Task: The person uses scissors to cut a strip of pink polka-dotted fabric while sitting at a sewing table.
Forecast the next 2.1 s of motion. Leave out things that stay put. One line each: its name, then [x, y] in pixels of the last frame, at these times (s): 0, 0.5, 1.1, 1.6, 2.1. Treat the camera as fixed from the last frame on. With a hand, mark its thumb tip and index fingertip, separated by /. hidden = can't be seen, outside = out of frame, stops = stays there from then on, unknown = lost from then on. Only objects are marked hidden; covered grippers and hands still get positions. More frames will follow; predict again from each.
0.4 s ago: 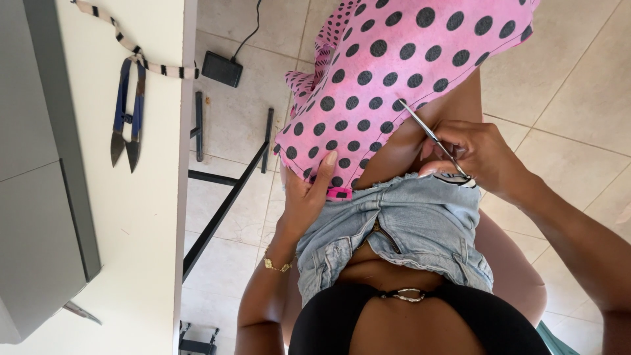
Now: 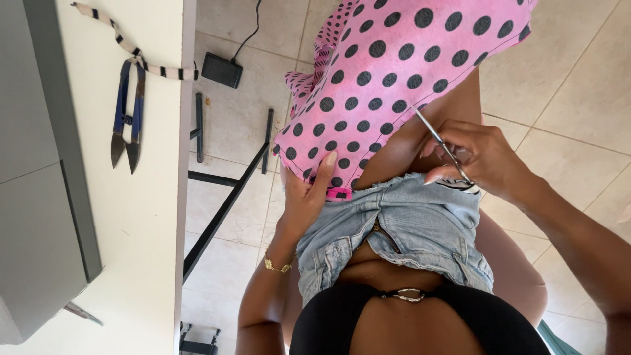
silver metal scissors: [442, 144] [441, 135] [452, 143] [449, 133] [460, 133]
right hand: [426, 183]/[427, 157] [424, 174]/[429, 154] [432, 182]/[436, 154] [430, 169]/[437, 151] [438, 173]/[442, 145]

